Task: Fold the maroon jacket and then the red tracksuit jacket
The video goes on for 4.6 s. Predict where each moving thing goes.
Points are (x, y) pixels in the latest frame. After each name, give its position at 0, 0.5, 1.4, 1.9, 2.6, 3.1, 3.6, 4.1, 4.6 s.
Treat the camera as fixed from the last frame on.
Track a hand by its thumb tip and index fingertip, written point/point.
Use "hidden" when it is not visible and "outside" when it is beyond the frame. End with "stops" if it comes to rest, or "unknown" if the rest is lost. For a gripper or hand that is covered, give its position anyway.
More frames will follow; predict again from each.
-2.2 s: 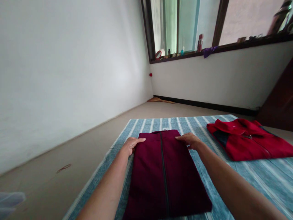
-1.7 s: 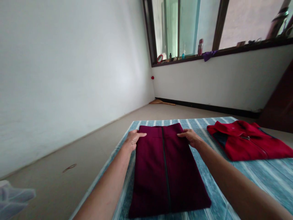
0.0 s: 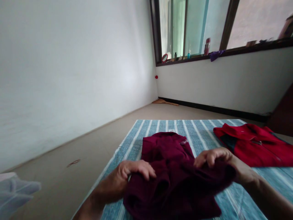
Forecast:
maroon zip jacket: (173, 174) (173, 174) (175, 169) outside outside outside outside outside outside
left hand: (146, 183)/(149, 187) (150, 172)/(154, 165) (155, 163)/(154, 149) unknown
right hand: (222, 168)/(212, 170) (214, 170)/(208, 167) (196, 151)/(190, 144) unknown

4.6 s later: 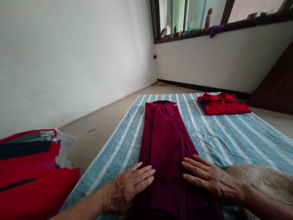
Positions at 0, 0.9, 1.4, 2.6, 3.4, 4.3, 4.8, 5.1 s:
maroon zip jacket: (168, 156) (168, 156) (168, 156) (168, 156) (168, 136) stops
left hand: (131, 194)/(155, 182) (154, 159)/(161, 160) (171, 148)/(171, 150) (137, 199)/(157, 178) (147, 149)/(148, 141) (147, 130)/(148, 129) (149, 130)/(149, 129) (136, 132)/(140, 124)
right hand: (200, 188)/(183, 178) (202, 200)/(182, 180) (199, 195)/(182, 178) (203, 199)/(183, 179) (191, 148)/(184, 145) (179, 131)/(178, 133) (179, 131)/(180, 134) (189, 130)/(186, 125)

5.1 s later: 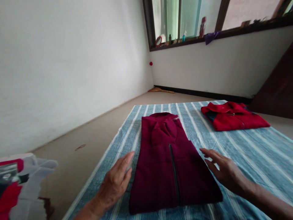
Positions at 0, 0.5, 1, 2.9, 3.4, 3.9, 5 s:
maroon zip jacket: (170, 163) (170, 163) (170, 163) (162, 126) stops
left hand: (132, 167)/(136, 154) (136, 174)/(149, 163) (136, 171)/(148, 162) (147, 122)/(149, 124) (147, 119)/(145, 121) unknown
right hand: (205, 160)/(198, 151) (206, 175)/(189, 159) (206, 174)/(189, 159) (172, 115)/(171, 120) (173, 115)/(173, 120) (173, 114)/(177, 119) (170, 111)/(174, 114)

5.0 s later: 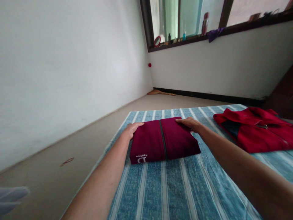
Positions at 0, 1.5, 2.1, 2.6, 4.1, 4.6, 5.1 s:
maroon zip jacket: (164, 140) (180, 206) (169, 194) (170, 195) (172, 193) stops
right hand: (176, 120)/(181, 125) (244, 216)/(222, 206) (175, 198)/(170, 185) (173, 198)/(167, 189) stops

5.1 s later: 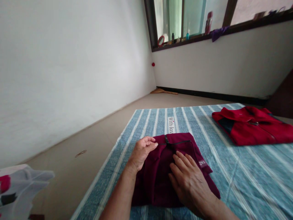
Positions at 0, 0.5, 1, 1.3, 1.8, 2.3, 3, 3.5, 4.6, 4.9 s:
left hand: (159, 144)/(156, 142) (156, 146)/(155, 143) (157, 145)/(155, 141) (157, 144)/(154, 141) (158, 144)/(153, 148) (155, 156)/(154, 148) (155, 157)/(157, 149) (155, 163)/(158, 151) (156, 164)/(159, 155) (156, 164)/(159, 156)

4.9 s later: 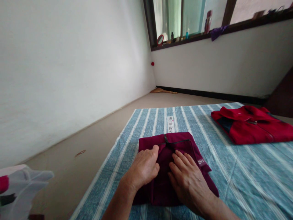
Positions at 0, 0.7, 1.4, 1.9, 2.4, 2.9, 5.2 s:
left hand: (155, 164)/(158, 155) (158, 151)/(155, 149) (167, 149)/(172, 148) (177, 145)/(178, 147) (178, 140)/(177, 144) (144, 126)/(143, 130) (166, 186)/(172, 184)
right hand: (171, 171)/(168, 168) (172, 171)/(169, 169) (184, 154)/(182, 155) (184, 153)/(182, 158) (184, 154)/(182, 158) (184, 154)/(182, 158) (161, 136)/(168, 136)

